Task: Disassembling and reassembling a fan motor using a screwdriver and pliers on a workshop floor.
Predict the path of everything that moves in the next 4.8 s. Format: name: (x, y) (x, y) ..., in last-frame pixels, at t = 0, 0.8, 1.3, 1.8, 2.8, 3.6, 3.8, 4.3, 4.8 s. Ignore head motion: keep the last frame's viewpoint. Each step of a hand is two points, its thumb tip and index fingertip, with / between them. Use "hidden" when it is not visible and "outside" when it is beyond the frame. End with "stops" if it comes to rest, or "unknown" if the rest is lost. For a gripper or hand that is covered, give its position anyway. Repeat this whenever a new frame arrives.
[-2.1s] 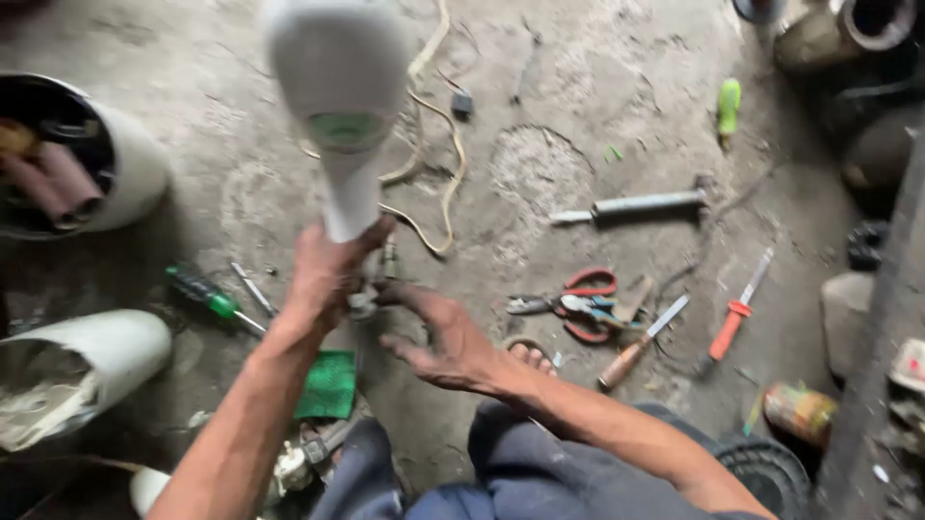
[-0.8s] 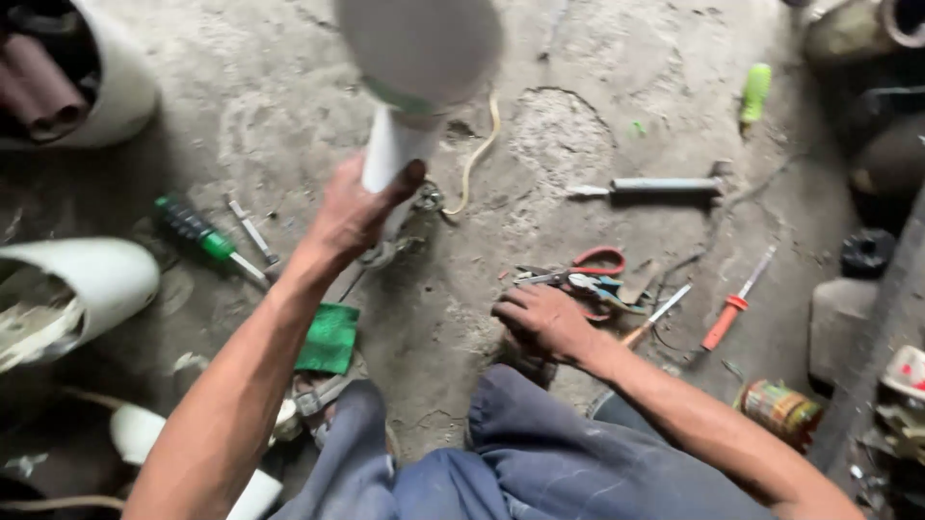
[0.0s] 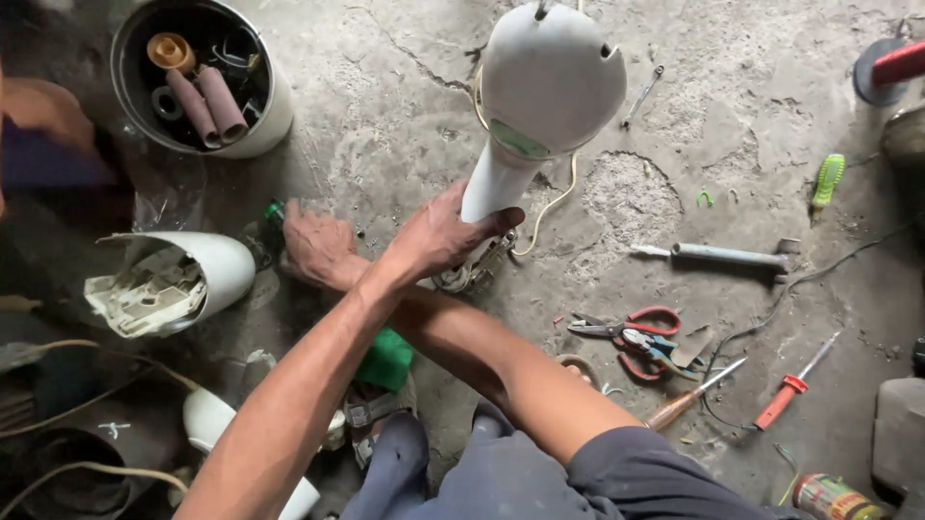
white plastic fan stand housing: (535, 116) (538, 103) (537, 105) (573, 125) (567, 115) (573, 119) (566, 117) stops
metal fan motor with gearbox: (484, 260) (493, 248) (494, 249) (496, 251) stops
green and black screwdriver: (277, 217) (574, 222) (543, 227) (530, 230) (537, 231) (555, 228) (606, 264) (632, 230) (632, 230)
left hand: (531, 217)/(498, 189) (528, 198)/(497, 205) (525, 194)/(502, 203) (527, 197)/(505, 206) (525, 186)/(507, 211) (526, 192)/(507, 212) (525, 183)/(508, 210) (525, 184)/(508, 207) (529, 189)/(509, 211)
right hand: (303, 282)/(306, 237) (565, 237)/(583, 195) (537, 245)/(546, 204) (534, 231)/(529, 203) (538, 232)/(529, 209) (561, 233)/(557, 216) (618, 264)/(604, 250) (522, 232)/(524, 233) (518, 233)/(518, 232)

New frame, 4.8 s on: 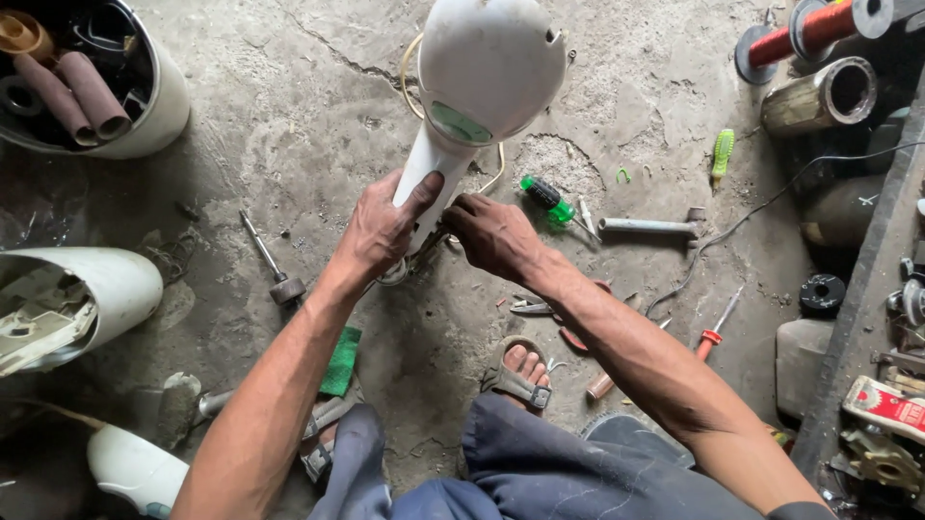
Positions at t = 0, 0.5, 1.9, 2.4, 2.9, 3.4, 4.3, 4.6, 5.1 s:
white plastic fan stand housing: (474, 98) (470, 100) (385, 96) (331, 90) (328, 85) (351, 85) (445, 119) (407, 92) (399, 83)
metal fan motor with gearbox: (429, 246) (429, 247) (441, 226) (436, 234) (440, 237) (442, 236) (444, 229) (438, 234) (436, 230)
green and black screwdriver: (552, 205) (552, 205) (552, 205) (552, 205) (552, 205) (552, 205) (565, 226) (523, 276) (500, 273)
red-handled long-nose pliers: (561, 312) (561, 312) (583, 282) (460, 342) (462, 348) (529, 368) (627, 302) stops
left hand: (448, 173)/(433, 198) (443, 171)/(430, 197) (406, 171)/(417, 196) (365, 180)/(398, 195) (368, 174)/(403, 198) (373, 156)/(407, 193) (433, 171)/(431, 221) (399, 159)/(416, 201) (388, 157)/(415, 187)
right hand: (445, 221)/(445, 220) (452, 225)/(444, 224) (562, 293)/(572, 284) (443, 352)/(457, 342) (424, 355)/(451, 356) (513, 359)/(505, 389) (557, 220)/(594, 187) (547, 273)/(558, 260) (520, 269)/(532, 259)

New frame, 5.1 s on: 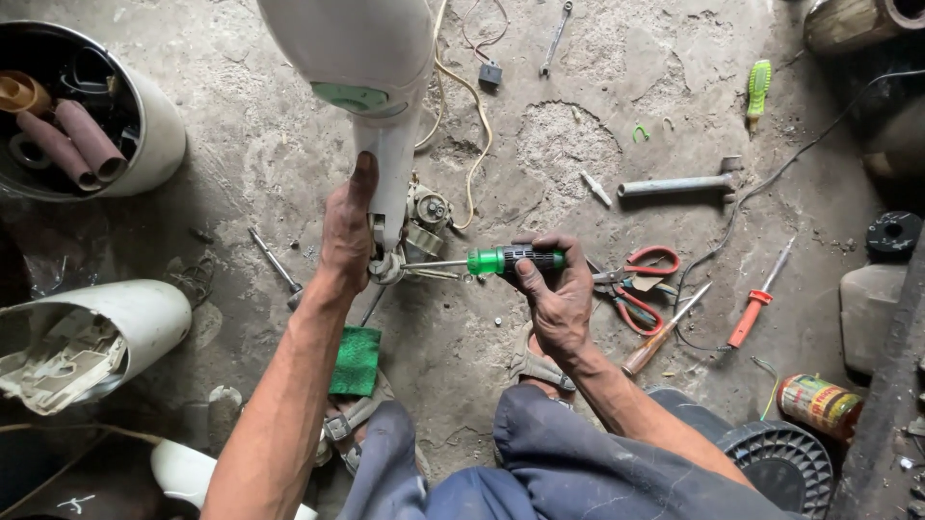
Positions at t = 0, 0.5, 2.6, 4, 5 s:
white plastic fan stand housing: (364, 79) (360, 77) (366, 109) (363, 114) (385, 159)
metal fan motor with gearbox: (426, 224) (417, 226) (397, 226) (398, 281) (392, 279)
green and black screwdriver: (502, 260) (492, 278) (550, 261) (618, 248) (618, 248)
left hand: (360, 158)/(404, 182) (367, 146)/(390, 208) (410, 266)/(332, 220) (398, 255)/(349, 237) (381, 251)/(336, 224)
right hand: (519, 254)/(534, 241) (494, 296)/(505, 263) (573, 263)/(572, 241) (395, 277)/(399, 252) (394, 298)/(391, 238)

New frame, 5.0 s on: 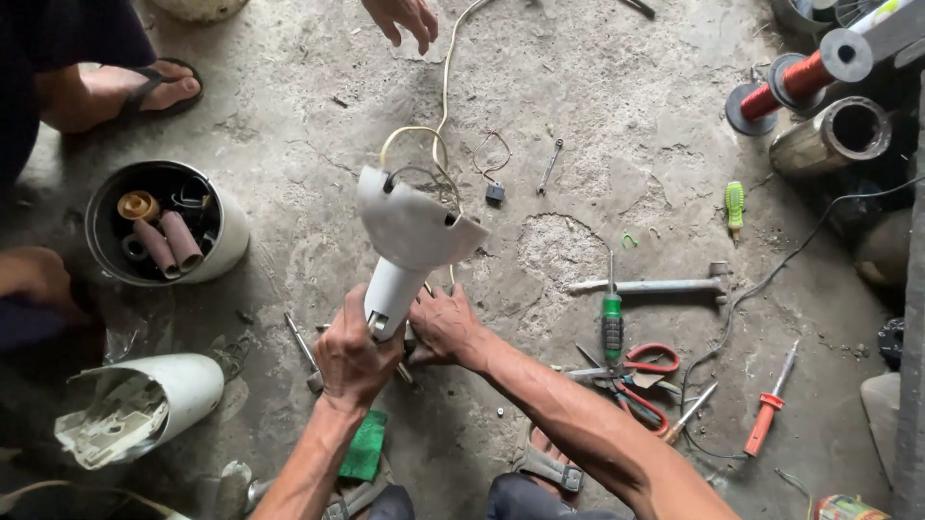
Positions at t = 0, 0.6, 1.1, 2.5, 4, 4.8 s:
white plastic fan stand housing: (413, 243) (473, 235) (351, 211) (502, 243) (314, 238) (314, 238)
metal fan motor with gearbox: (413, 344) (404, 339) (398, 336) (388, 338) (404, 361) (404, 361)
green scouring pad: (364, 445) (364, 445) (364, 445) (364, 445) (364, 445) (336, 454)
left hand: (404, 312)/(372, 289) (406, 329)/(390, 293) (393, 292)/(346, 286) (387, 308)/(377, 282) (241, 306)/(251, 283) (376, 492)/(379, 436)
right hand: (414, 361)/(416, 309) (407, 360)/(415, 315) (408, 321)/(404, 296) (413, 351)/(400, 307) (313, 362)/(298, 333) (443, 332)/(455, 321)

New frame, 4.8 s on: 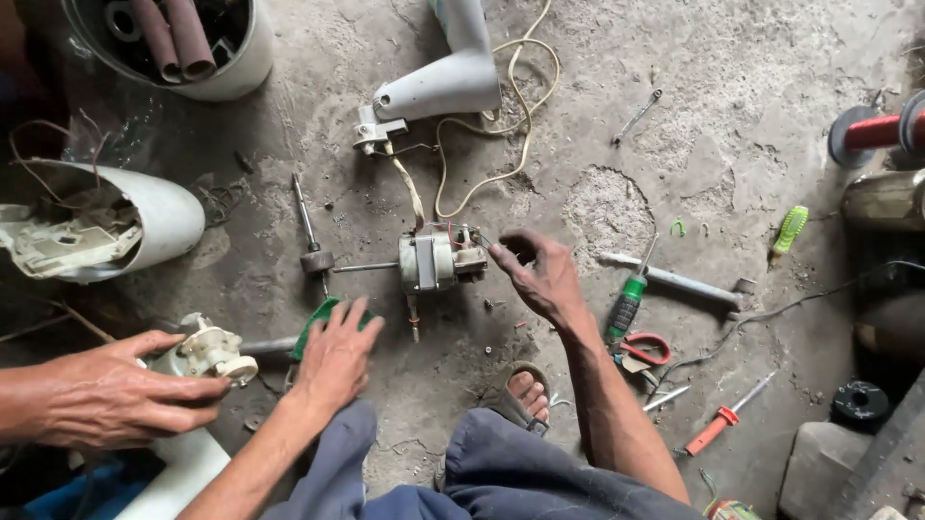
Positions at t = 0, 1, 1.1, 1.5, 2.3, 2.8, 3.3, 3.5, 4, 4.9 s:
metal fan motor with gearbox: (438, 260) (423, 260) (420, 262) (406, 282) (398, 282) (398, 282) (399, 287) (393, 289) (429, 300) (421, 306)
green and black screwdriver: (629, 300) (629, 300) (629, 300) (629, 300) (629, 300) (629, 300) (629, 300) (629, 300) (634, 301) (572, 275)
green scouring pad: (321, 326) (241, 305) (245, 291) (245, 291) (245, 291) (245, 291) (245, 291) (208, 295) (230, 308) (230, 308)
rotor on steel shaft: (317, 261) (317, 261) (317, 261) (317, 261) (358, 310) (353, 281) (307, 272) (230, 309) (249, 322) (249, 322)
left hand: (359, 375)/(376, 325) (288, 317)/(299, 293) (344, 310)/(336, 279) (421, 312)/(397, 241) (363, 336)/(362, 335) (362, 314)/(355, 307) (319, 285)/(286, 234) (254, 317)/(216, 297) (401, 325)/(442, 262) (429, 231)/(428, 231)
right hand: (491, 248)/(502, 240) (465, 281)/(439, 229) (463, 285)/(450, 233) (443, 316)/(433, 269) (438, 309)/(424, 265) (437, 311)/(417, 267) (438, 321)/(419, 270) (434, 326)/(417, 276) (640, 286)/(665, 287) (559, 289)/(571, 255)

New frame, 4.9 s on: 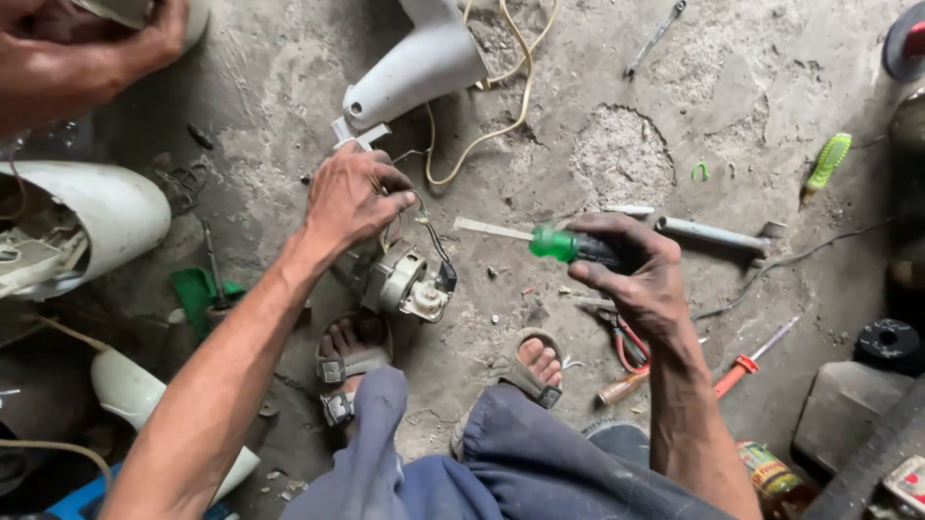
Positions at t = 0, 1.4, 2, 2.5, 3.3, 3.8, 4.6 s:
metal fan motor with gearbox: (403, 283) (397, 271) (404, 272) (413, 267) (404, 270) stops
green and black screwdriver: (571, 246) (458, 192) (455, 188) (463, 185) (459, 176) (459, 177) (510, 159)
small black wired capacitor: (447, 276) (437, 266) (443, 263) stops
left hand: (405, 196)/(403, 195) (403, 188)/(398, 190) (400, 185)/(394, 188) (413, 211)/(403, 178) (480, 210)/(467, 201) (463, 228)/(460, 212) (465, 228)/(444, 191)
right hand: (556, 273)/(570, 230) (434, 167)/(461, 151) (444, 186)/(441, 169) (455, 170)/(447, 145) (448, 167)/(445, 150) (446, 175)/(437, 149) (521, 144)/(525, 111)

